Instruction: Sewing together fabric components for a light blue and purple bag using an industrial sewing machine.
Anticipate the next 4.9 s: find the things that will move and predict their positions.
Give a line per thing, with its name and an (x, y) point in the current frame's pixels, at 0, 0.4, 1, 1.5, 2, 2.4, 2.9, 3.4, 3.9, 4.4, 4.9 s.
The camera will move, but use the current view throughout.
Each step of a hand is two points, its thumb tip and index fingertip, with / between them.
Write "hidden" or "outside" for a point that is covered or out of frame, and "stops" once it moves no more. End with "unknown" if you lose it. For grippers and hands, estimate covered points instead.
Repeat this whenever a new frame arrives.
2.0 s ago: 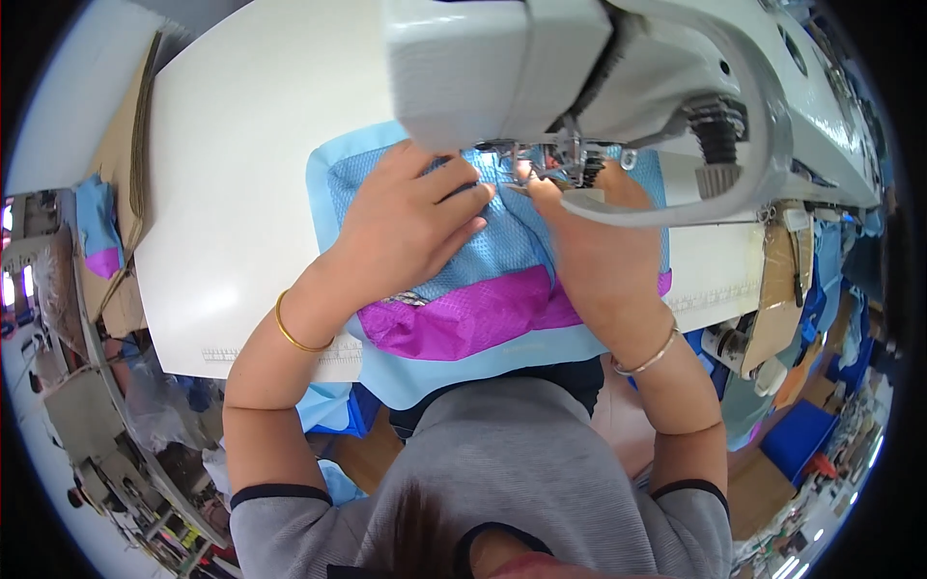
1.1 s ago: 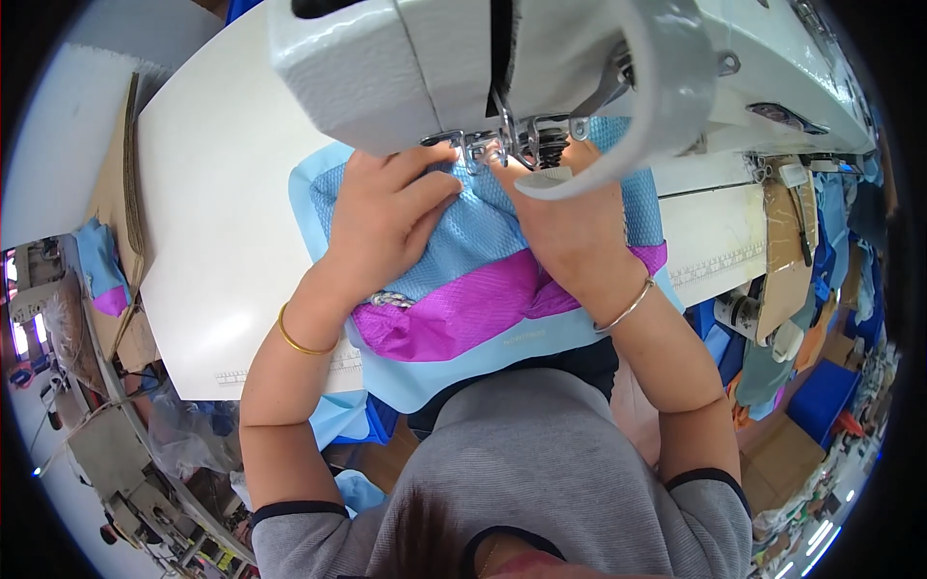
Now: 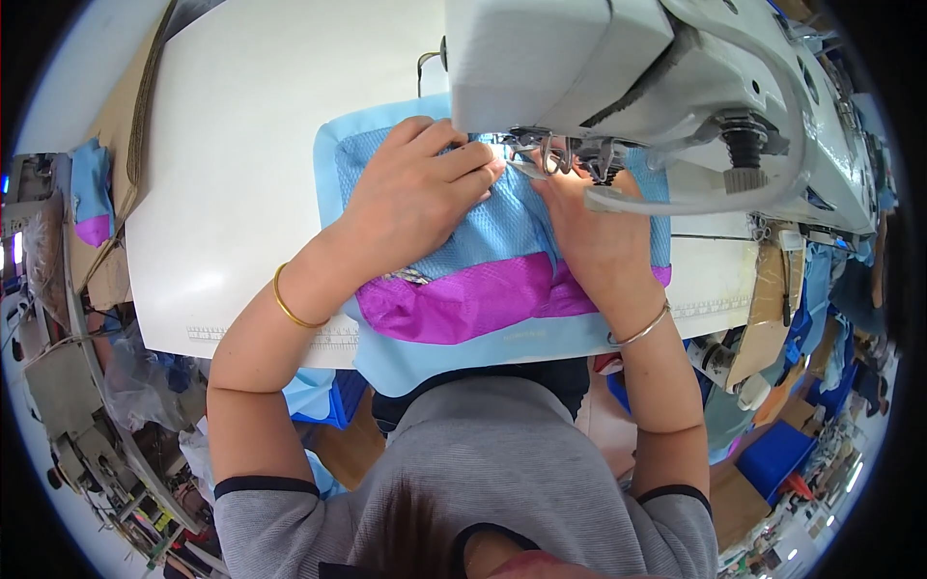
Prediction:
metal thread snips: (539, 174) (570, 282) (567, 295) (544, 275) (520, 233) (525, 232) (550, 189) (550, 199) (550, 208) (550, 217) (553, 209)
left hand: (478, 196)/(487, 177) (490, 326)/(531, 281) (448, 327)/(469, 303) (448, 311)/(477, 298) (455, 243)/(479, 196) (468, 253)/(489, 209) (473, 255)/(492, 207) stops
right hand: (544, 191)/(549, 171) (574, 273)/(581, 227) (574, 284)/(568, 253) (512, 266)/(526, 247) (491, 242)/(504, 261) (493, 243)/(497, 260) (539, 209)/(550, 183) (536, 205)/(540, 212) (536, 198)/(538, 202) (540, 229)/(544, 180) (542, 224)/(549, 180)

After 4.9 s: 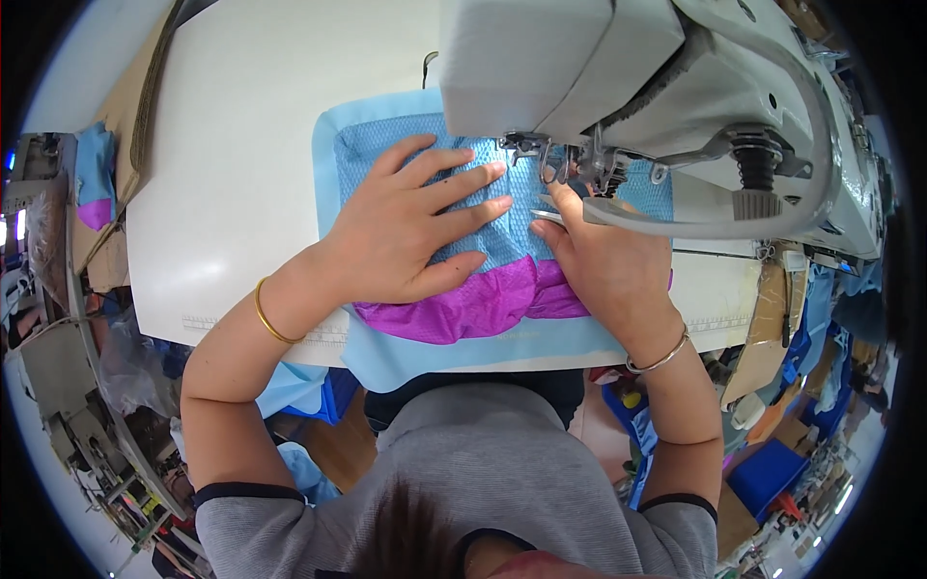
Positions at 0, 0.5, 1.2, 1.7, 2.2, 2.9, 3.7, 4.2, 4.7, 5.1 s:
light blue and purple bag panel: (504, 239) (502, 220) (504, 228) (500, 231) (499, 225) (498, 231) (499, 230) (498, 229) (498, 225) (500, 222)
metal thread snips: (556, 217) (561, 205) (547, 336) (535, 252) (525, 268) (518, 335) (532, 319) (531, 325) (526, 322) (524, 323)
left hand: (474, 257)/(495, 209) (468, 238)/(488, 192) (454, 292)/(475, 283) (469, 289)/(469, 290) (475, 298)/(491, 243) (474, 289)/(493, 239) (471, 291)/(491, 255) (468, 290)/(490, 257) (475, 294)/(491, 253) (474, 278)/(488, 245)
right hand: (544, 231)/(554, 187) (553, 217)/(571, 197) (562, 317)/(544, 282) (492, 263)/(511, 273) (497, 265)/(506, 274) (526, 316)/(510, 271) (533, 299)/(525, 258) (533, 307)/(514, 263) stops

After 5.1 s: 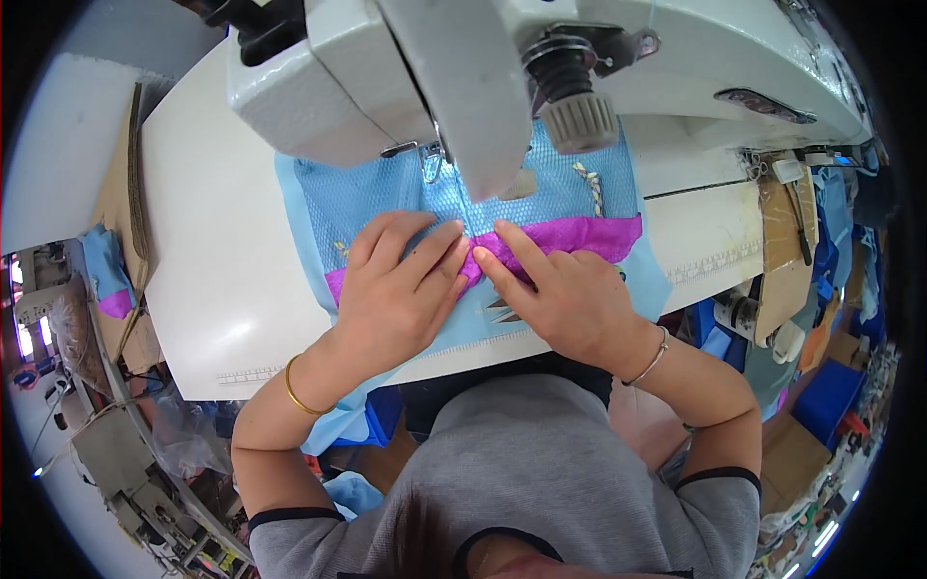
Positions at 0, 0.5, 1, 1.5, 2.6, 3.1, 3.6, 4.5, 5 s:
light blue and purple bag panel: (468, 220) (468, 221) (465, 218) (465, 216) (466, 216) (470, 215) (468, 192) (465, 187) (461, 188)
metal thread snips: (519, 310) (517, 312) (499, 185) (489, 178) (484, 174) (490, 174) (493, 186) (500, 209) (500, 215)
left hand: (457, 279)/(459, 245) (453, 278)/(464, 241) (457, 280)/(467, 244) (455, 277)/(460, 248) (452, 280)/(459, 253) (452, 276)/(455, 254) (451, 261)/(454, 238) (456, 260)/(458, 235) (458, 263)/(452, 244)
right hand: (518, 292)/(490, 254) (515, 292)/(490, 252) (511, 190)/(520, 191) (503, 188)/(505, 188) (497, 194)/(486, 182) (496, 190)/(487, 174) (497, 172)/(503, 164) (508, 222)/(494, 196) (509, 224)/(498, 199)

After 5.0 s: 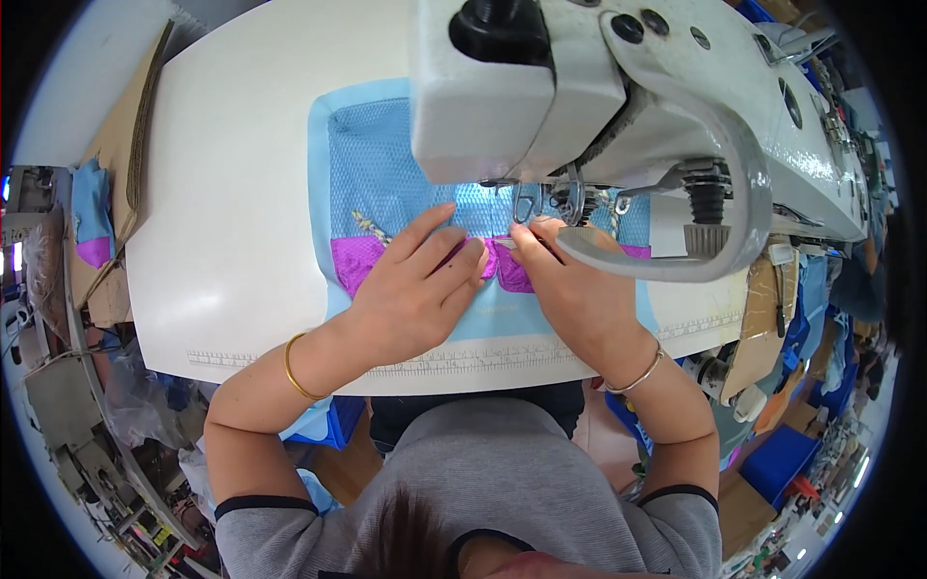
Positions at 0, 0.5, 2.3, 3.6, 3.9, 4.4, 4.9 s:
light blue and purple bag panel: (490, 214) (492, 214) (485, 188) stops
metal thread snips: (520, 248) (522, 223) (514, 216) (515, 204) (515, 203) hidden hidden
left hand: (473, 286)/(472, 267) (469, 277)/(476, 254) (462, 255)/(473, 229) (463, 242)/(470, 216) (465, 238)/(471, 212) (448, 241)/(466, 218) (425, 249)/(442, 232)
right hand: (526, 258)/(522, 232) (528, 250)/(520, 235) (529, 235)/(514, 210) (519, 219)/(525, 208) (515, 214)/(530, 214) (548, 237)/(541, 227) (536, 241)/(528, 217)

